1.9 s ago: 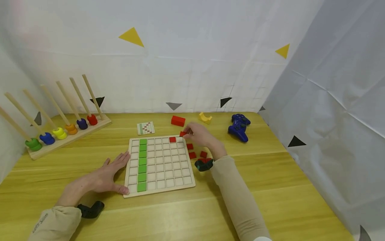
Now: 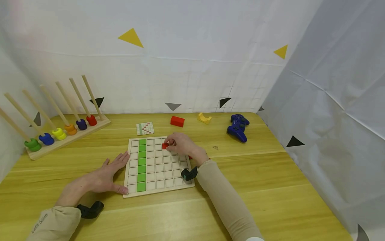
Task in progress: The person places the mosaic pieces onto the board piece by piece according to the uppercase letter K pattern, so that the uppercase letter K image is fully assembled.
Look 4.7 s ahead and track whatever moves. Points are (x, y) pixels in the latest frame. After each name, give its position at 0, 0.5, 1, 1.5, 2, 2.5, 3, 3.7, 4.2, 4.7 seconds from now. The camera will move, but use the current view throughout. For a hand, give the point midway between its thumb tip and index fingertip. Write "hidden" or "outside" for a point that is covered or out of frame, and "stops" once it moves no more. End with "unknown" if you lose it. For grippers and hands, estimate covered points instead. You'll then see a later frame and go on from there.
red square mosaic tile: (189, 147) (189, 147) (189, 147) (189, 147) (189, 146) (189, 147) (188, 143) (159, 146) (159, 152) (159, 154)
right hand: (169, 147) (170, 147) (185, 144) (198, 143) (193, 147) (193, 148) (193, 144) (164, 147) (164, 152) (163, 155)

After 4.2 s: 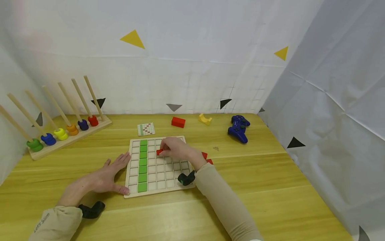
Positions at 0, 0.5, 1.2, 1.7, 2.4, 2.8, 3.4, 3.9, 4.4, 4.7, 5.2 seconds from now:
red square mosaic tile: (205, 155) (205, 155) (205, 155) (205, 155) (205, 155) (205, 155) (204, 154) (205, 152) (205, 150) (205, 149) (194, 146)
right hand: (164, 152) (164, 155) (163, 155) (165, 152) (198, 147) (210, 153) (208, 155) (210, 152) (210, 151) (210, 150) (200, 147)

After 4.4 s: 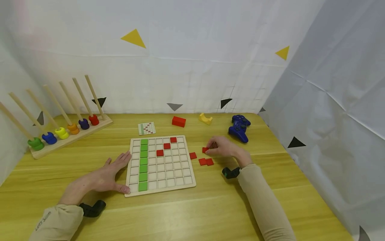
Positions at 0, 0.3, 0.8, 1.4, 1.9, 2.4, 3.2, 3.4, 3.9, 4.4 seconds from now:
red square mosaic tile: (205, 150) (205, 149) (195, 146) (159, 153) (153, 157) (153, 161) stops
right hand: (211, 151) (211, 149) (200, 147) (166, 154) (159, 157) (158, 162) (157, 162) (158, 161) (157, 160) (182, 148)

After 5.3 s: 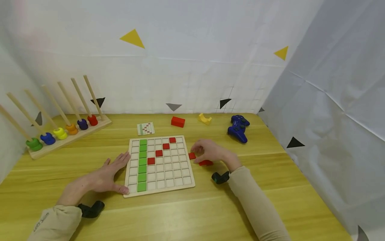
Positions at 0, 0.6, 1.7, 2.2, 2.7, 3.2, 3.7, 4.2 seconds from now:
red square mosaic tile: (192, 156) (192, 156) (192, 153) (170, 155) (162, 166) stops
right hand: (196, 157) (197, 156) (197, 153) (175, 156) (166, 167) stops

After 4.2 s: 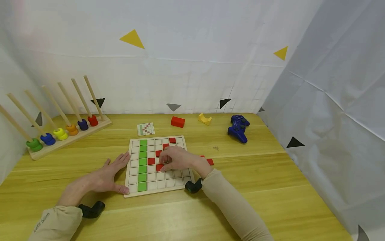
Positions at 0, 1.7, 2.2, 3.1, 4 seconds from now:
right hand: (165, 169) (188, 155) (208, 159) stops

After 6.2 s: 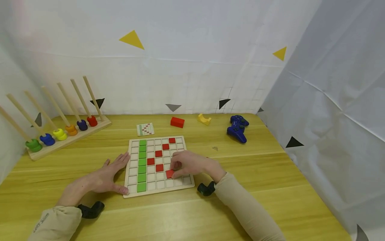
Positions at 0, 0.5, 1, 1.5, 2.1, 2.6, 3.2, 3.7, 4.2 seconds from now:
red square mosaic tile: (209, 160) (209, 160) (209, 160) (209, 160) (209, 160) (208, 161) (208, 161) (207, 163) (191, 171)
right hand: (176, 175) (175, 176) (175, 174) (175, 171) (207, 157) (212, 161) (210, 163) (209, 164) (192, 173)

